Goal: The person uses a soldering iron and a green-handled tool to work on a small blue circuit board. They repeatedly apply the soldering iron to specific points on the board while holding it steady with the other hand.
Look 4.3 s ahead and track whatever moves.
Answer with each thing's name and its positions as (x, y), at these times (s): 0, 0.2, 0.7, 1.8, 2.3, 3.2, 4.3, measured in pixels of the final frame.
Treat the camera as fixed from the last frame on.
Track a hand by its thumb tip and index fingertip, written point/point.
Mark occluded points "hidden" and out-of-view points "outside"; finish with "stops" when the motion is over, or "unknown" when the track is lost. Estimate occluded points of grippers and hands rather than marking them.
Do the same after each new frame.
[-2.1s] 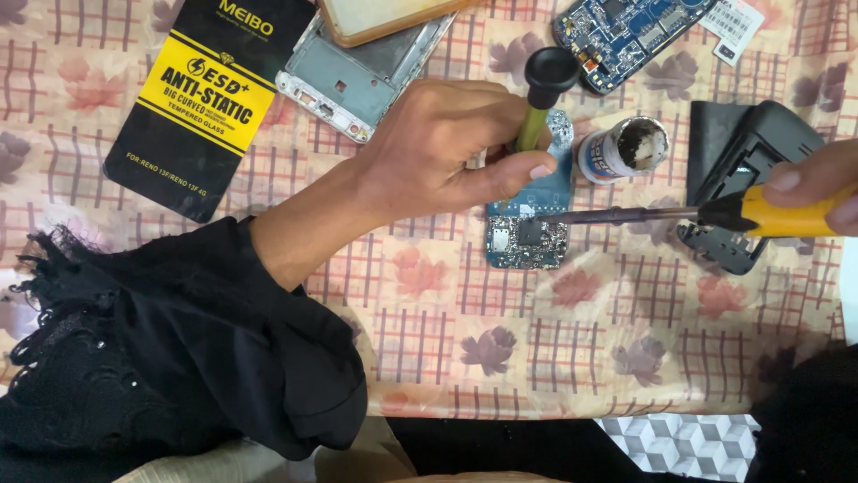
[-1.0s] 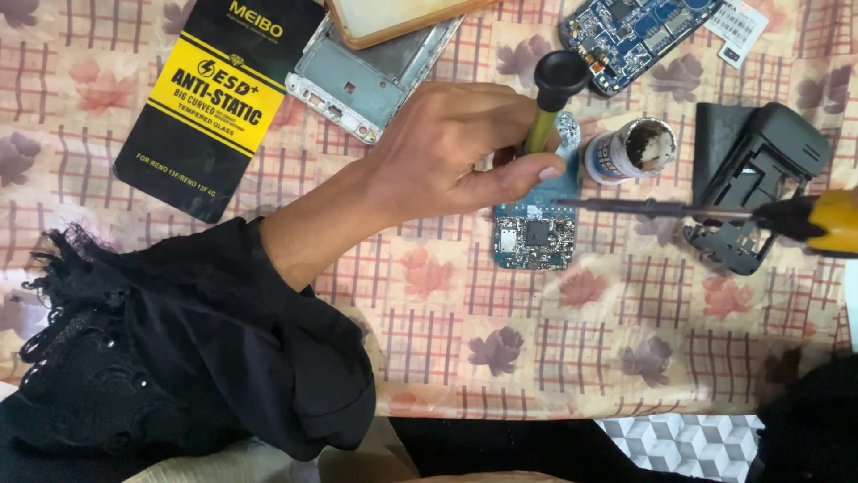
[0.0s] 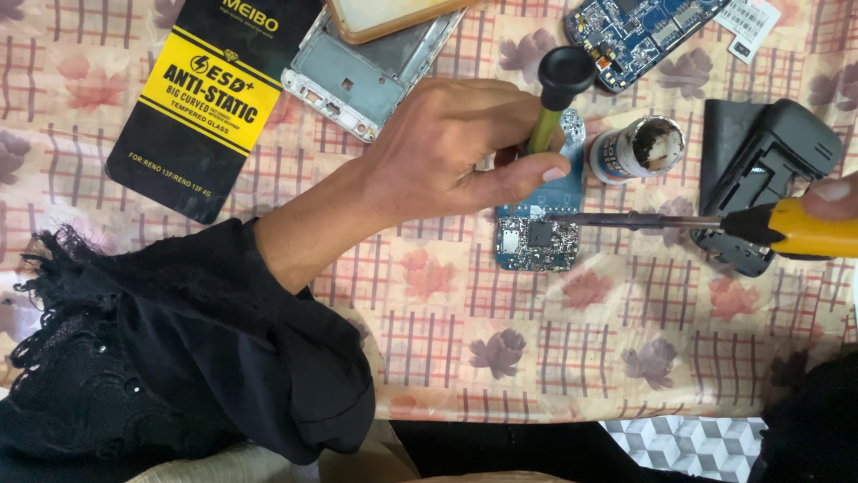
yellow soldering iron: (784, 227) (787, 229) (779, 237) (783, 285) (774, 295) (742, 307) (744, 352)
green-handled screwdriver with black cap: (548, 119) (548, 120) (548, 119) (531, 120) (531, 121) (531, 122) (528, 168)
left hand: (563, 173)/(536, 153) (562, 175)/(533, 153) (559, 173)/(532, 151) (547, 170)/(487, 159) (545, 171)/(530, 147) (546, 174)/(517, 150) (553, 186)/(513, 182)
right hand: (774, 215)/(746, 198) (769, 212)/(746, 199) (761, 207)/(748, 204) (815, 299)/(778, 275) (815, 288)/(783, 273) (817, 326)/(795, 322) (762, 411)/(856, 407)

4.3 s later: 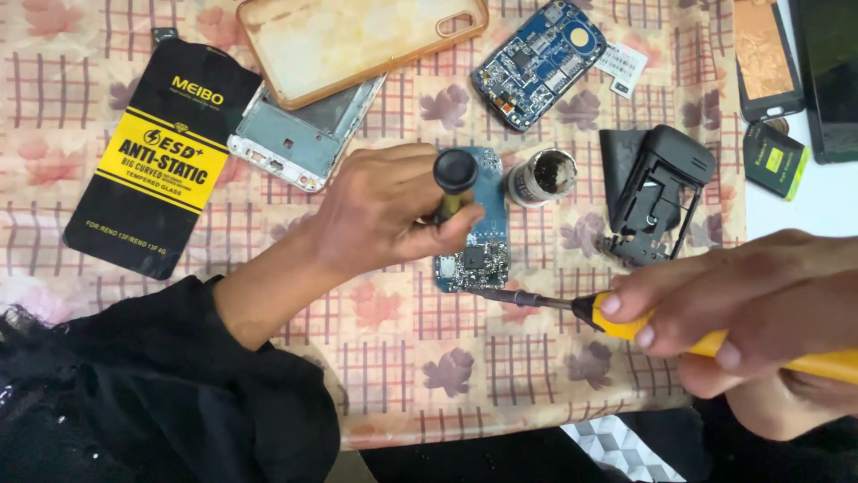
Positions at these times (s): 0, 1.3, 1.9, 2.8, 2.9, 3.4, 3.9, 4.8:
yellow soldering iron: (630, 319) hidden (674, 314) (662, 333) (662, 335) (659, 332) (665, 335) (654, 333)

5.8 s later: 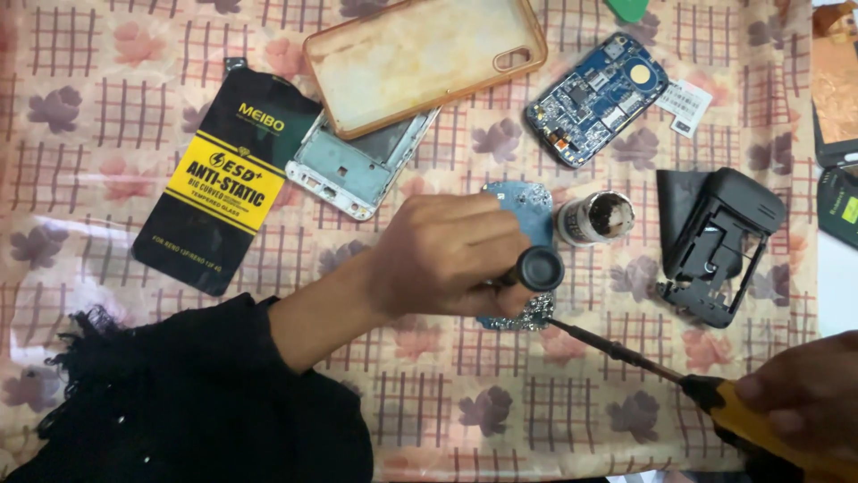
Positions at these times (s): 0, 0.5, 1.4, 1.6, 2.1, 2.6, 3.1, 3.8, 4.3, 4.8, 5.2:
yellow soldering iron: (737, 411) (770, 406) (765, 409) (747, 396) (718, 402) (707, 432) (760, 418) (770, 397) (767, 403) (770, 400) (773, 389)
green-handled screwdriver with black cap: (528, 274) (519, 283) (524, 282) (526, 279) (519, 285) (477, 297) (507, 250) (522, 224) (514, 245) (543, 250) (543, 244)
left hand: (533, 280)/(507, 261) (532, 295)/(513, 259) (530, 279)/(513, 260) (529, 276)/(515, 256) (530, 293)/(510, 264) (514, 303)/(487, 299) (534, 262)/(506, 259) (547, 241)/(514, 235) (549, 260)/(512, 245) (562, 264)/(530, 249) (567, 261)/(523, 247)
right hand: (782, 412)/(753, 390) (803, 424)/(774, 397) (783, 418)/(776, 396) (771, 413)/(770, 392) (742, 438)/(801, 439) (689, 424)/(750, 438) (761, 422)/(835, 427) (777, 415)/outside (784, 429)/outside (802, 441)/outside (804, 435)/outside

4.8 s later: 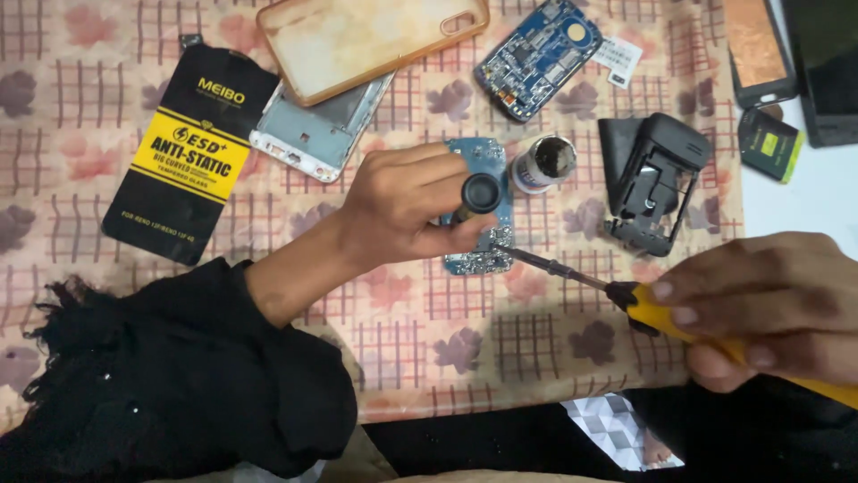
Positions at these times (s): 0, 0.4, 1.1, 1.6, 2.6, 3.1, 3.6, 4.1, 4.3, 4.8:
yellow soldering iron: (664, 315) (667, 309) (659, 309) (665, 302) (676, 314) (690, 311) (690, 305) (691, 308) (696, 312) (697, 315)
right hand: (688, 344)/(767, 340) (691, 343)/(771, 333) (682, 337)/(697, 325) (667, 339)/(740, 328) (682, 346)/(753, 334) (715, 345)/(767, 330) (729, 349)/(799, 332) (725, 359)/(798, 340) (736, 367)/(794, 345) (738, 379)/(805, 354)

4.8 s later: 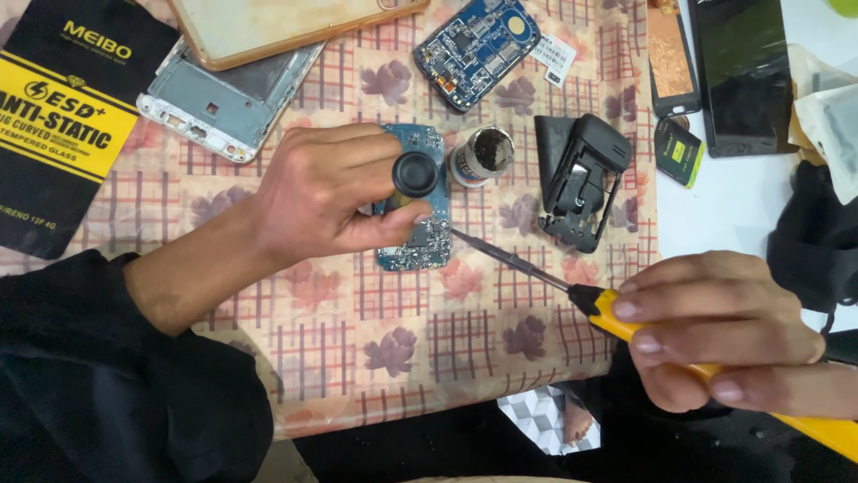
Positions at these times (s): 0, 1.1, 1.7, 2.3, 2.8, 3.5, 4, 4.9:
yellow soldering iron: (627, 319) (613, 325) (616, 327) (609, 318) (601, 309) (590, 286) (580, 288) (579, 275)
green-handled screwdriver with black cap: (408, 190) (409, 195) (407, 194) (388, 172) (383, 159) (378, 146) (386, 142) (394, 138)
left hand: (425, 202)/(390, 196) (424, 205)/(387, 202) (427, 204)/(395, 195) (412, 185)/(392, 188) (411, 163)/(405, 161) (408, 145)/(397, 144) (410, 142)/(397, 142) (423, 145)/(401, 141)
right hand: (666, 383)/(723, 356) (643, 384)/(719, 359) (655, 392)/(698, 357) (636, 372)/(701, 350) (612, 361)/(709, 358) (598, 346)/(682, 340) (586, 333)/(661, 335) (579, 317)/(661, 317)

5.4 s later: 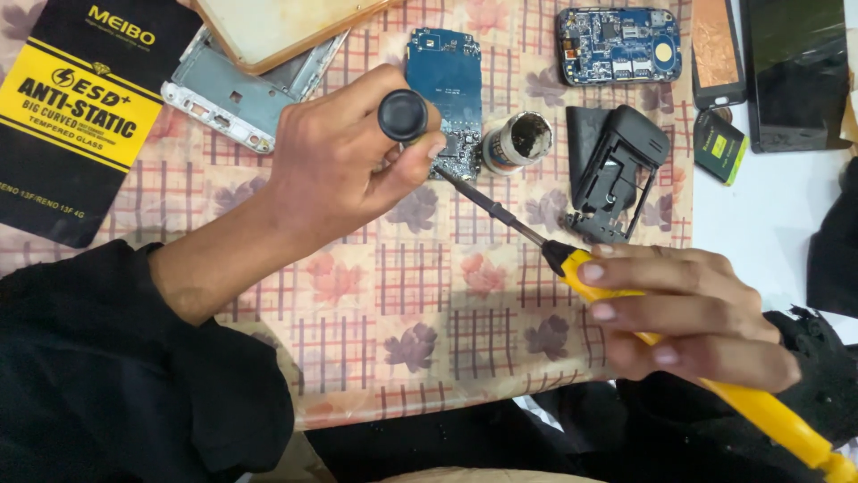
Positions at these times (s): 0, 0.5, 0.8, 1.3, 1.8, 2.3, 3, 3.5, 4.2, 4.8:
yellow soldering iron: (597, 284) (598, 287) (607, 286) (595, 273) (586, 277) (589, 275) (573, 249) (553, 250) (535, 250) (540, 255)
green-handled screwdriver with black cap: (409, 133) (408, 132) (407, 125) (391, 122) (390, 116) (390, 126) (390, 107) (369, 81) (346, 39) (357, 42)
left hand: (440, 137)/(423, 134) (442, 138)/(420, 132) (442, 133)/(418, 128) (433, 125)/(417, 120) (421, 121)/(413, 120) (430, 124)/(417, 121) (425, 115)/(416, 112) (401, 98)/(389, 102) (378, 46)/(380, 65) (393, 56)/(387, 67)
right hand: (596, 322)/(682, 331) (585, 315)/(676, 337) (602, 314)/(696, 340) (591, 319)/(656, 323) (574, 310)/(634, 316) (564, 324)/(631, 332) (556, 297)/(619, 307) (543, 308)/(593, 308) (541, 315)/(575, 315) (537, 299)/(582, 303)

